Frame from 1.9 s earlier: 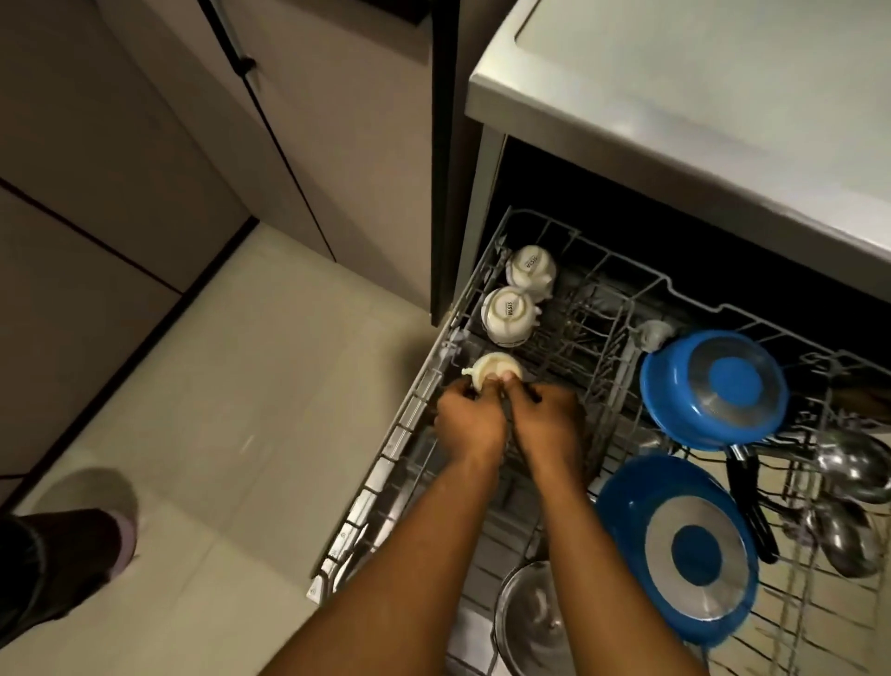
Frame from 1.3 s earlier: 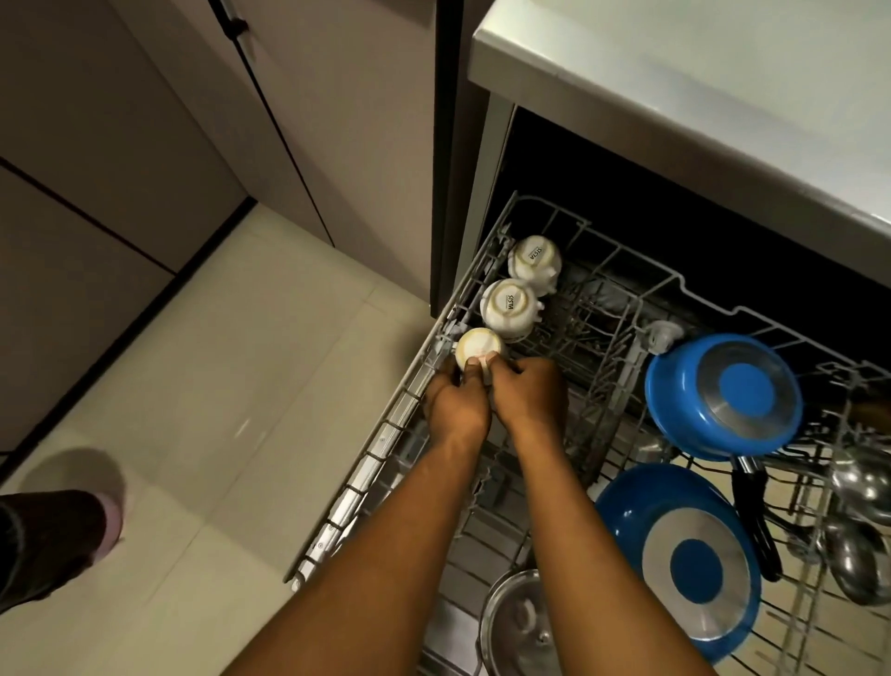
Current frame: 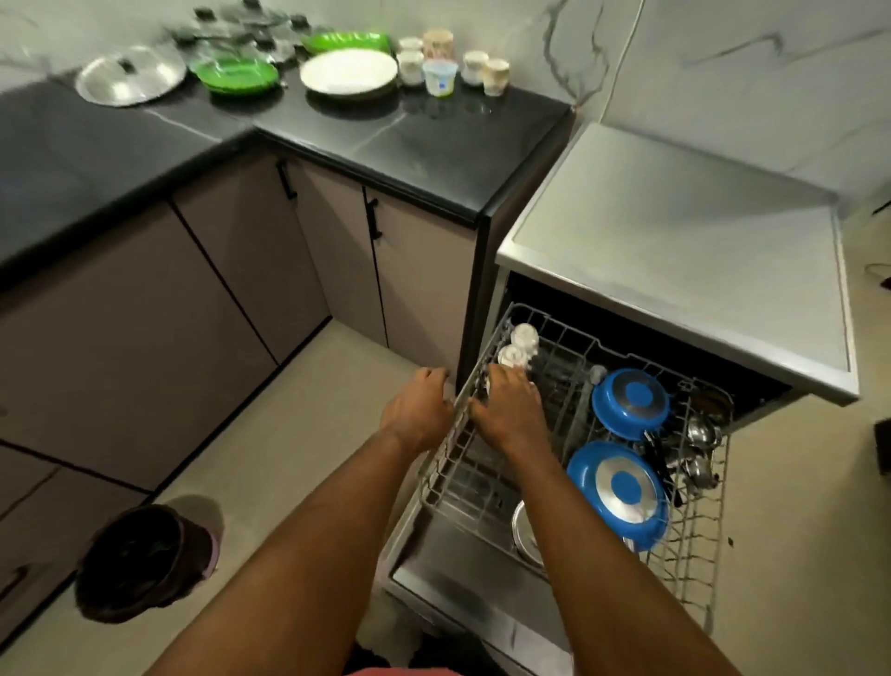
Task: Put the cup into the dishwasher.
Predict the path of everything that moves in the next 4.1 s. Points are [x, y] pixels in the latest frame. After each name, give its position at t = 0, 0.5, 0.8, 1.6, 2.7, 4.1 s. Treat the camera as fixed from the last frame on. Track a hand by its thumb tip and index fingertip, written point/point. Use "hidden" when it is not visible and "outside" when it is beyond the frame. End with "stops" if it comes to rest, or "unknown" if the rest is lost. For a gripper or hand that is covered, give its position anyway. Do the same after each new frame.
left hand: [453, 396]/[449, 369] [325, 298]/[320, 259] [231, 221]/[216, 169] [324, 138]/[317, 105] [428, 91]/[434, 73] [492, 84]/[487, 73]
right hand: [471, 396]/[490, 362] [345, 302]/[380, 252] [252, 213]/[302, 168] [335, 134]/[370, 112] [440, 85]/[470, 72] [495, 85]/[504, 75]

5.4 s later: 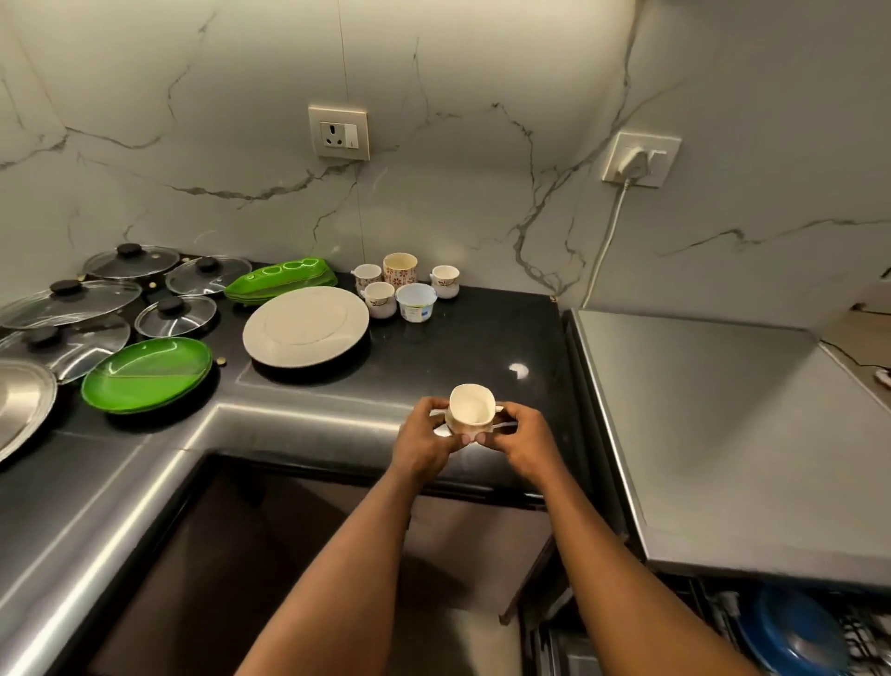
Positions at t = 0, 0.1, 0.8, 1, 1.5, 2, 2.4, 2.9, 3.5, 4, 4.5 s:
orange-patterned teacup: [472, 411] [479, 424] outside outside outside outside outside outside outside outside outside
left hand: [471, 441]/[449, 409] [479, 462]/[457, 430] outside outside outside outside outside outside outside outside outside
right hand: [474, 441]/[483, 414] [483, 460]/[493, 430] outside outside outside outside outside outside outside outside outside

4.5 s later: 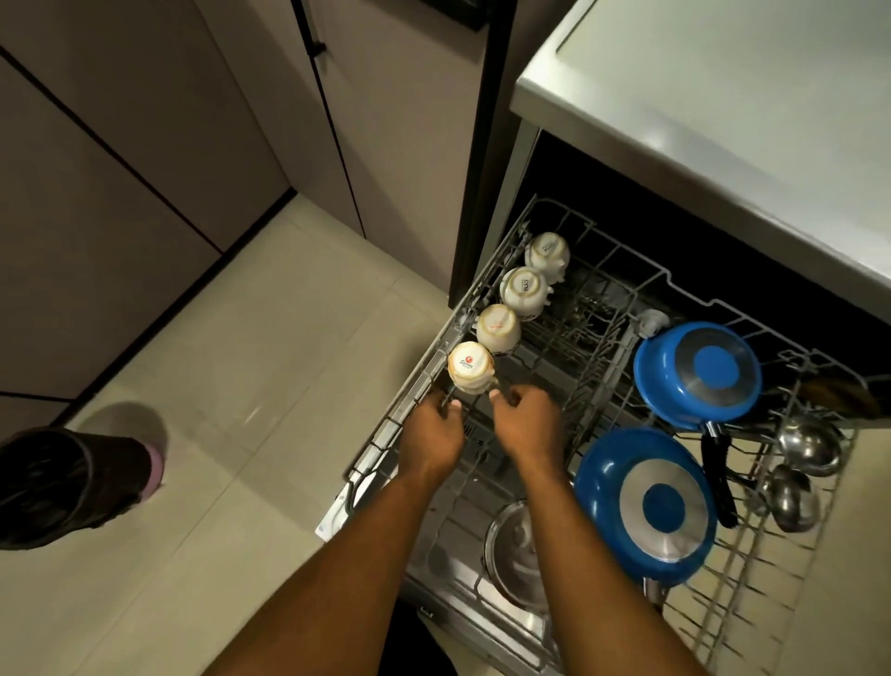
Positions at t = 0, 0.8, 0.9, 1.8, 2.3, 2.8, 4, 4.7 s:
left hand: [459, 401]/[456, 399] [75, 351]/[113, 253] outside outside outside outside outside outside
right hand: [494, 394]/[504, 399] [189, 373]/[278, 296] [62, 271]/[174, 151] outside outside outside outside outside

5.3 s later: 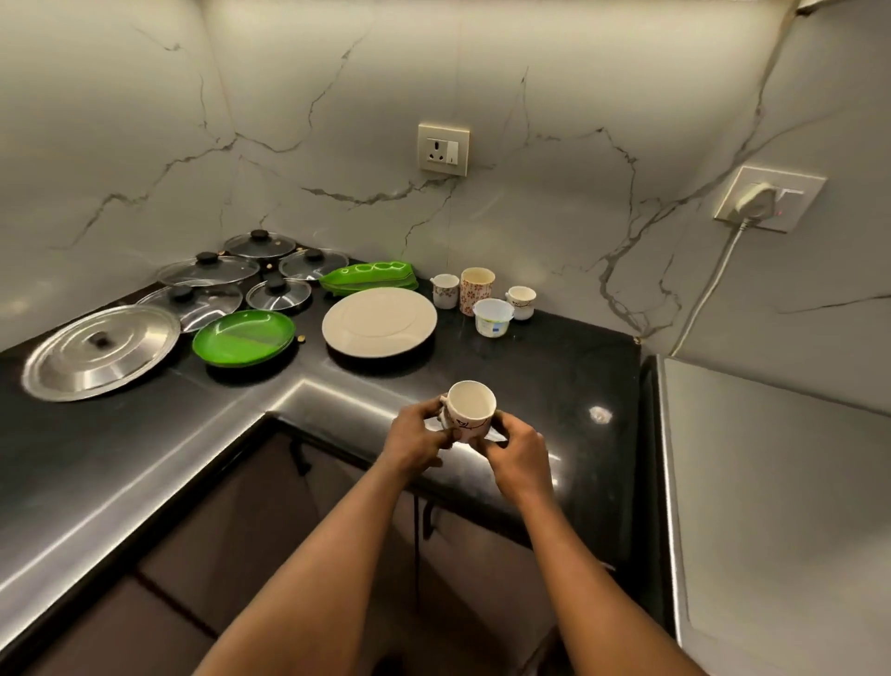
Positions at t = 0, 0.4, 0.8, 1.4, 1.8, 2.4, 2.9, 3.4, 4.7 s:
white cup with dark print: [469, 410] [436, 488] [414, 673] outside outside outside outside outside hidden
left hand: [449, 439]/[454, 406] [417, 530]/[420, 490] outside/[376, 661] outside outside outside outside outside outside
right hand: [468, 439]/[479, 418] [443, 531]/[450, 498] outside outside outside outside outside outside outside

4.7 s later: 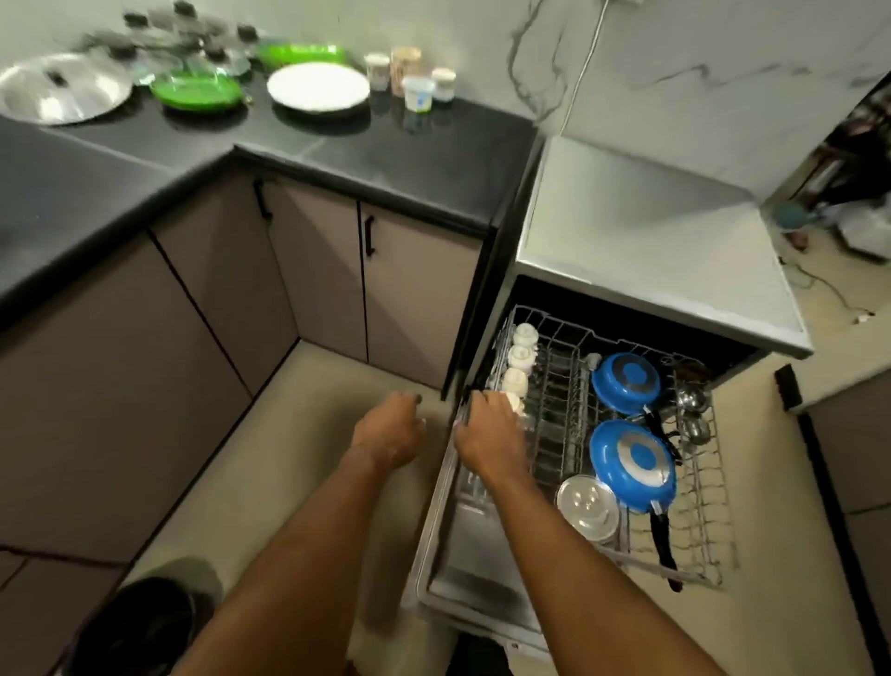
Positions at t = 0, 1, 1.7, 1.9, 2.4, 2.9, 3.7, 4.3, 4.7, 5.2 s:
white plastic cup with green band: [418, 93] [418, 93] [418, 93] [418, 93] [418, 93] [418, 93] [414, 82] [403, 123] [418, 168] [435, 271]
left hand: [422, 407]/[418, 390] [384, 155]/[381, 118] [382, 89]/[381, 61] [397, 93]/[398, 73] [411, 82]/[404, 69] [412, 84]/[397, 76] [408, 83]/[396, 75] [391, 135]/[386, 121] [404, 185]/[399, 167] [419, 294]/[408, 272]
right hand: [458, 412]/[475, 388] [418, 154]/[444, 126] [404, 87]/[426, 63] [408, 93]/[430, 70] [430, 80]/[448, 68] [428, 88]/[439, 80] [420, 89]/[426, 78] [402, 137]/[408, 124] [416, 185]/[427, 173] [442, 301]/[450, 281]

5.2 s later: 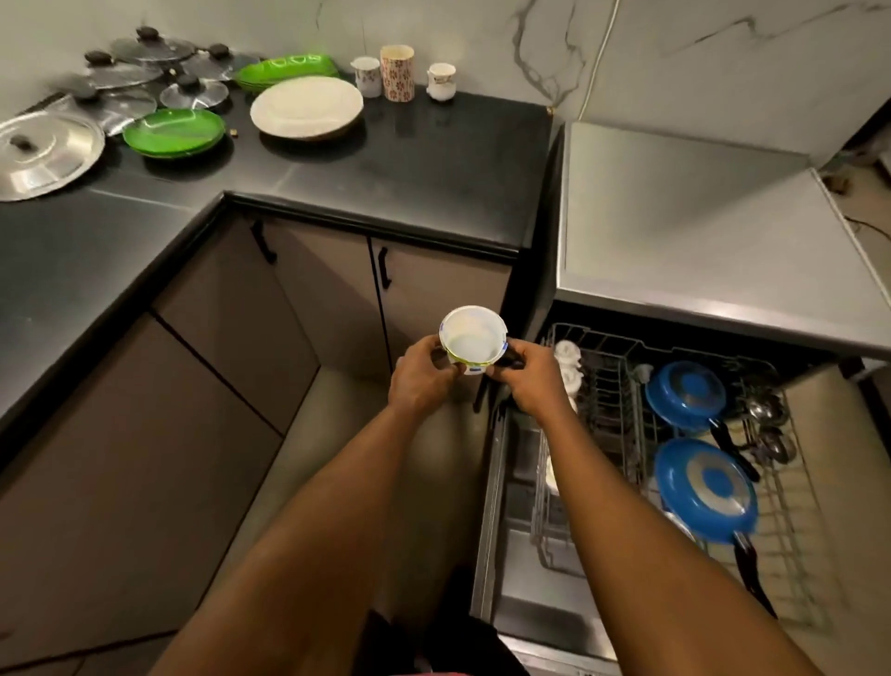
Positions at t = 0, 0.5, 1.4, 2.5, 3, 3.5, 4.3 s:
white plastic cup with green band: [473, 339] [534, 474] [594, 527] [569, 526] [577, 529] hidden hidden
left hand: [462, 372]/[444, 343] [524, 500]/[503, 473] [588, 550]/[575, 539] [570, 547]/[569, 536] [570, 557]/[559, 537] [491, 521]/[478, 484] [320, 330]/[310, 276]
right hand: [489, 377]/[493, 350] [550, 523]/[557, 480] [611, 535]/[620, 555] [577, 520]/[585, 533] [601, 524]/[601, 530] [519, 511]/[531, 473] [351, 312]/[380, 262]

